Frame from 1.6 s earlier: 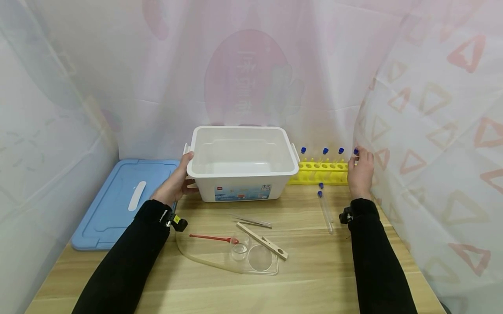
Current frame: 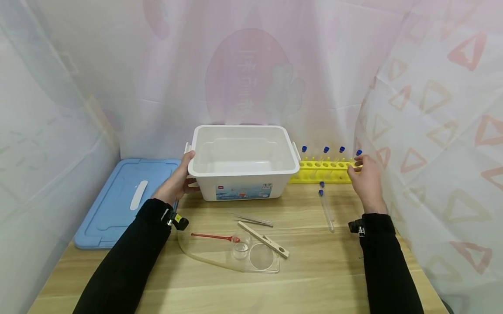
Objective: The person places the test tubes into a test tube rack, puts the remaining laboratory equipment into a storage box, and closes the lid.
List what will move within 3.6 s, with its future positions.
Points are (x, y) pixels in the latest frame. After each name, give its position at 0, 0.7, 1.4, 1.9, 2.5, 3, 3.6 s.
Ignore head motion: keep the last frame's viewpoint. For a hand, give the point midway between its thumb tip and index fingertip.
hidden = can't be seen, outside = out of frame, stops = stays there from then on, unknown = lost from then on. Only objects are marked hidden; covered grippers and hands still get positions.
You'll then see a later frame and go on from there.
glass test tube with blue cap: (328, 201) (328, 201) (328, 201) (330, 202) (333, 204) (335, 203) (340, 198)
right hand: (345, 162) (327, 178) (319, 187) (319, 189) (322, 190) (323, 190) (329, 180)

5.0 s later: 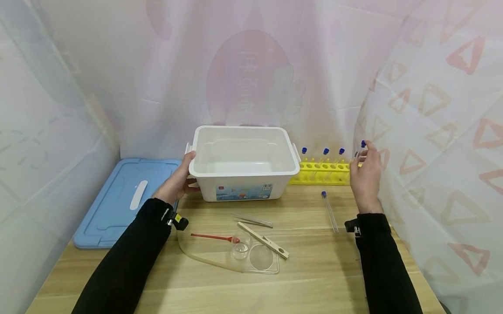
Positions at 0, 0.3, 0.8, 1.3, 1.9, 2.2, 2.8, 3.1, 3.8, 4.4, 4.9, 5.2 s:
glass test tube with blue cap: (358, 161) (363, 159) (369, 159) (368, 158) (362, 163) (360, 165) stops
right hand: (355, 149) (362, 148) (369, 148) (368, 148) (362, 152) (360, 155) (357, 157) (356, 158) (358, 160) (337, 171) (323, 185) (319, 192)

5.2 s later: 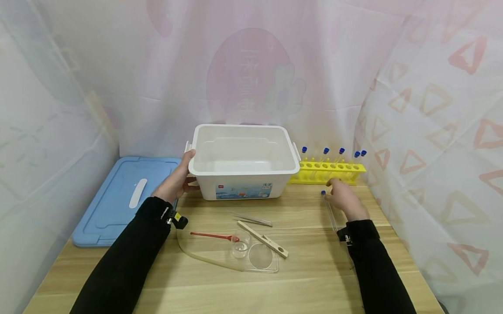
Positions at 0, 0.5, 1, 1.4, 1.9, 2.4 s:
glass test tube with blue cap: (329, 212) (329, 212) (329, 212) (329, 207) (330, 197) (333, 182)
right hand: (319, 192) (317, 197) (317, 196) (317, 190) (319, 177) (323, 163)

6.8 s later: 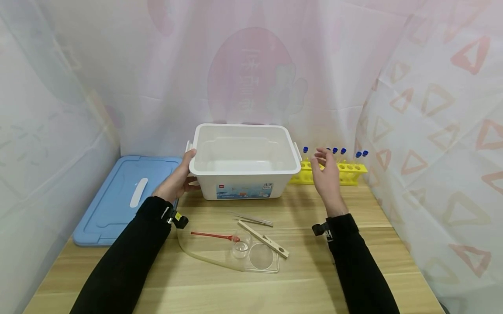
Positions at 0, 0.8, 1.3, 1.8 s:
right hand: (308, 153) (288, 160) stops

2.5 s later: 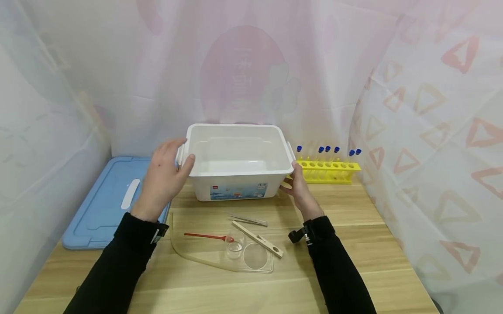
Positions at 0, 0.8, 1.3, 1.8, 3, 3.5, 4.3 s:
small clear glass beaker: (234, 245) (234, 245) (234, 245) (235, 245) (231, 223) (225, 189) (210, 159)
left hand: (184, 148) (229, 206) (234, 234) (235, 246) (232, 231) (224, 192) (209, 155)

